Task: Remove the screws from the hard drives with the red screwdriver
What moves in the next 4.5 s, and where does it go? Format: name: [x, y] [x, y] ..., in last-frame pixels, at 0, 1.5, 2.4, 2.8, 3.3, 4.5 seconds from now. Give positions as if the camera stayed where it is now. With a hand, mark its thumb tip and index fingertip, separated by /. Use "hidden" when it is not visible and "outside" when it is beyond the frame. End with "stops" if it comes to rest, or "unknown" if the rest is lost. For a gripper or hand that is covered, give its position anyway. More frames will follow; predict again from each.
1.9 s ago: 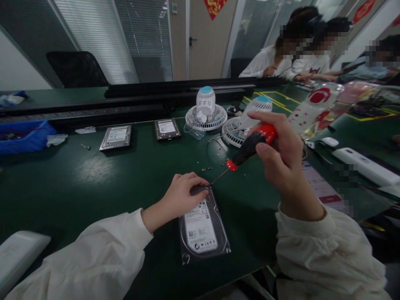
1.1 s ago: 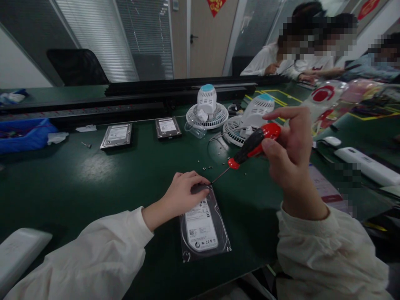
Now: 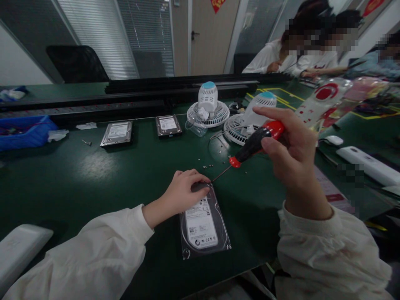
right hand: [256, 138]/[250, 110] [264, 136]/[249, 112] [256, 137]/[249, 119] [257, 141]/[259, 125] [263, 139]/[253, 111] [260, 134]/[248, 120]

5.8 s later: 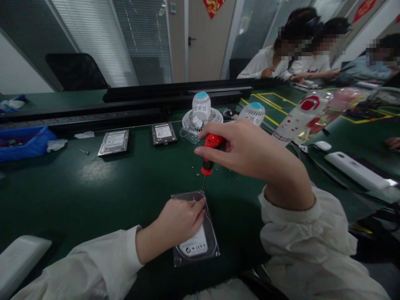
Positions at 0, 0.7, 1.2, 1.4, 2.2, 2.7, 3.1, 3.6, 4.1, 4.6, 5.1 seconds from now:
right hand: [198, 149]/[203, 146] [207, 149]/[204, 143] [208, 150]/[199, 136] [202, 146]/[200, 141] [215, 147]/[204, 137] [207, 148]/[207, 140] [207, 148]/[217, 147] [211, 150]/[204, 139] [214, 155]/[200, 134] [209, 151]/[208, 141] [204, 151]/[214, 146]

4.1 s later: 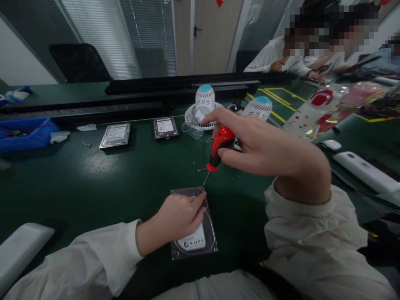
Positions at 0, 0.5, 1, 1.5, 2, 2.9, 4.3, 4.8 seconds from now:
left hand: [202, 207]/[204, 193] [201, 207]/[203, 191] [202, 207]/[203, 191] [202, 206]/[199, 204] [202, 206]/[198, 205] [203, 207]/[200, 200] [203, 206]/[201, 199] [201, 208]/[199, 205]
right hand: [215, 150]/[202, 127] [210, 146]/[210, 135] [205, 145]/[216, 141] [212, 146]/[208, 136] [206, 147]/[206, 140] [211, 150]/[204, 135] [205, 140]/[203, 121] [212, 142]/[205, 127]

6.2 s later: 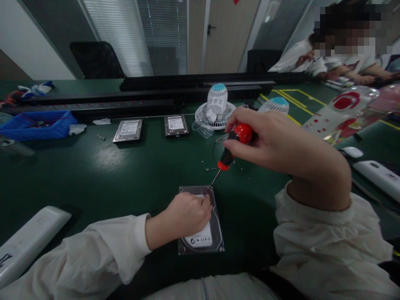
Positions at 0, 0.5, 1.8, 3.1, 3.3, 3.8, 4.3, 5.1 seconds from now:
right hand: [226, 144]/[230, 136] [229, 147]/[223, 140] [230, 150]/[227, 139] [222, 144]/[230, 141] [229, 148]/[226, 139] [223, 147]/[227, 139] [224, 149]/[231, 141] [213, 143]/[222, 139]

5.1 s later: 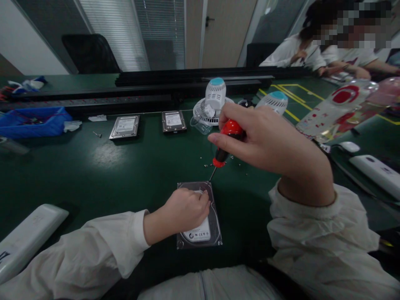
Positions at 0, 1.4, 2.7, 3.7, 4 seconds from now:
right hand: [211, 138]/[219, 134] [221, 144]/[219, 132] [227, 143]/[220, 132] [221, 144]/[222, 136] [216, 144]/[219, 137]

